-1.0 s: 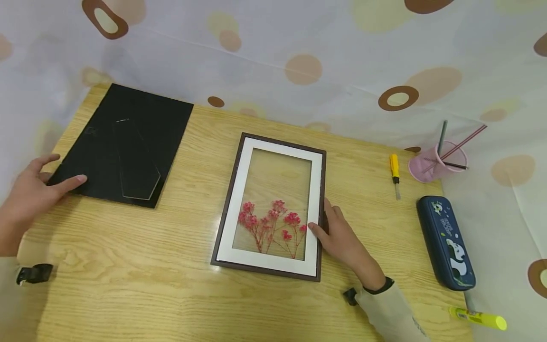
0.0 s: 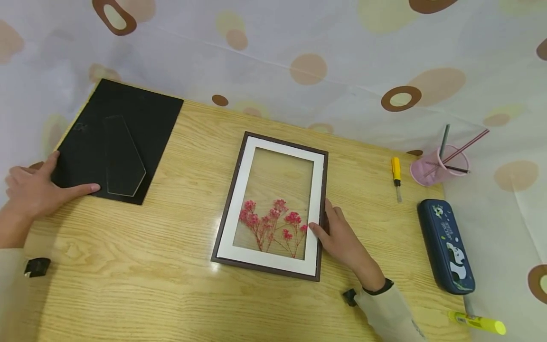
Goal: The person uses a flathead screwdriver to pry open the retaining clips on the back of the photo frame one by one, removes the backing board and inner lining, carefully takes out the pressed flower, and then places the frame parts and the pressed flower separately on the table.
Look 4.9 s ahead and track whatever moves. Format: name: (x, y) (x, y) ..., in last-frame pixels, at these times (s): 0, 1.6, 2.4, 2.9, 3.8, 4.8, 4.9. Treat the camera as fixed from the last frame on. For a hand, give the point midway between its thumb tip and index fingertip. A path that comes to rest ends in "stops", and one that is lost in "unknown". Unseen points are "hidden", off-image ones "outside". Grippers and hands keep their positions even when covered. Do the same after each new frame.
left hand: (90, 167) (100, 167) (239, 237) (240, 236) (240, 234) (250, 234) (248, 231)
right hand: (323, 209) (320, 209) (316, 218) (318, 215) (313, 211) stops

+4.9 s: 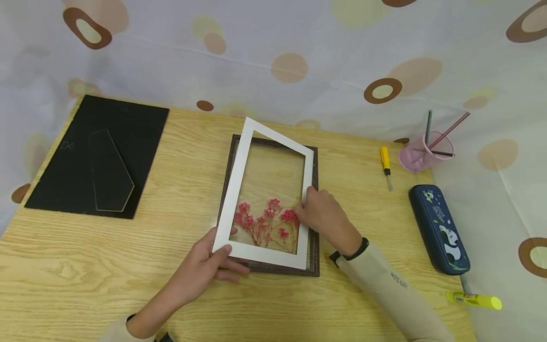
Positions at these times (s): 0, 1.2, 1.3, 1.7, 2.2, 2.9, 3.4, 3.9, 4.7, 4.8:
white mat liner: (268, 196) (196, 161) (193, 164) (190, 167) (195, 171) (197, 170) (199, 169) (194, 166) stops
dark brown photo frame with glass: (270, 203) (275, 206) (279, 208) (285, 209) stops
left hand: (244, 232) (161, 201) (160, 202) (158, 201) (157, 200) (170, 208) (184, 224) (203, 224) (250, 257) (250, 258)
right hand: (310, 205) (325, 203) (329, 202) (336, 205) (339, 207) (339, 207) (339, 208) (342, 207) (287, 259) (287, 258)

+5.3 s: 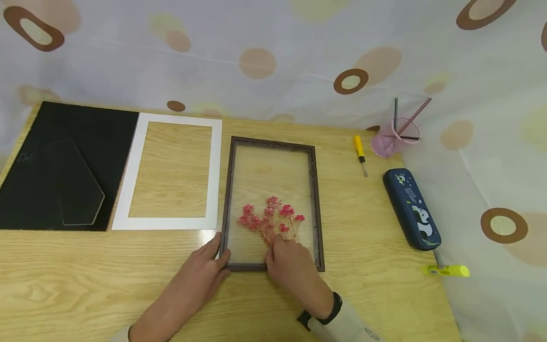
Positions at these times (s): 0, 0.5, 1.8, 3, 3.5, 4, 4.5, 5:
tall pink pressed flower sprig: (272, 216) (270, 209) (265, 197) (308, 161) (344, 144) stops
branched pink pressed flower sprig: (290, 221) (284, 212) (267, 202) (257, 190) stops
dense pink pressed flower sprig: (254, 222) (259, 212) (247, 215) stops
right hand: (280, 249) (282, 244) (285, 226) (323, 194) (351, 167) (353, 162) stops

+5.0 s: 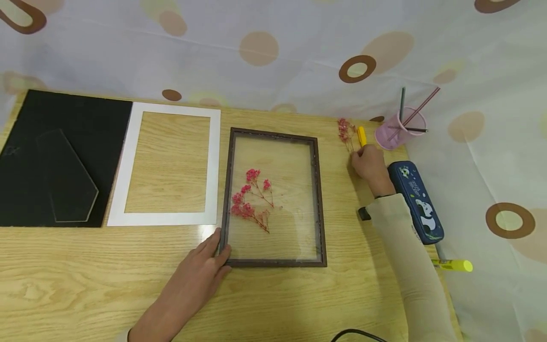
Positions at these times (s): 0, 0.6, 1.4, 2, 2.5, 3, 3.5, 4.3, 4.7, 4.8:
branched pink pressed flower sprig: (258, 185) (258, 185) (257, 185) (259, 182) (267, 180) (268, 187) (269, 189) (341, 159) (359, 169) (362, 170)
right hand: (357, 157) (318, 157) (278, 206) (280, 203) (282, 203) (289, 208) (293, 207) (350, 184) (364, 191) (366, 193)

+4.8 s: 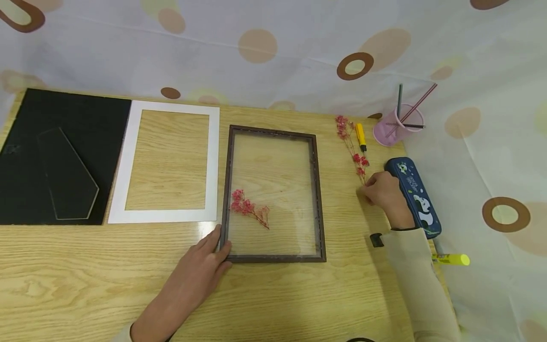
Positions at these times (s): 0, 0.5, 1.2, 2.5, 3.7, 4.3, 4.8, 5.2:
dense pink pressed flower sprig: (249, 207) (249, 207) (249, 207) (249, 207) (247, 207) (256, 193) (292, 178) (326, 178)
right hand: (364, 190) (366, 193) (366, 192) (306, 205) (274, 226) (281, 216) (308, 205) (339, 206)

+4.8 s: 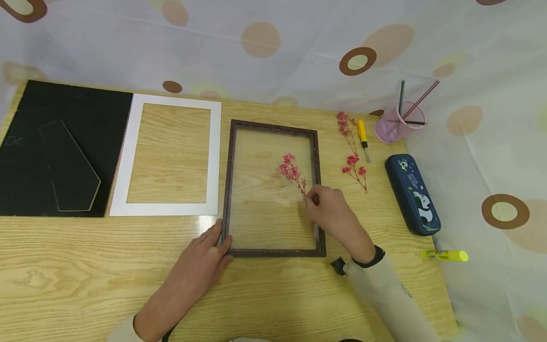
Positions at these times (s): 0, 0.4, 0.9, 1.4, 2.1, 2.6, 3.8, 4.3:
dense pink pressed flower sprig: (293, 174) (328, 174) (361, 188) (379, 213) stops
right hand: (309, 201) (339, 202) (369, 219) (386, 237) (388, 239) (395, 226) (322, 194) (323, 202)

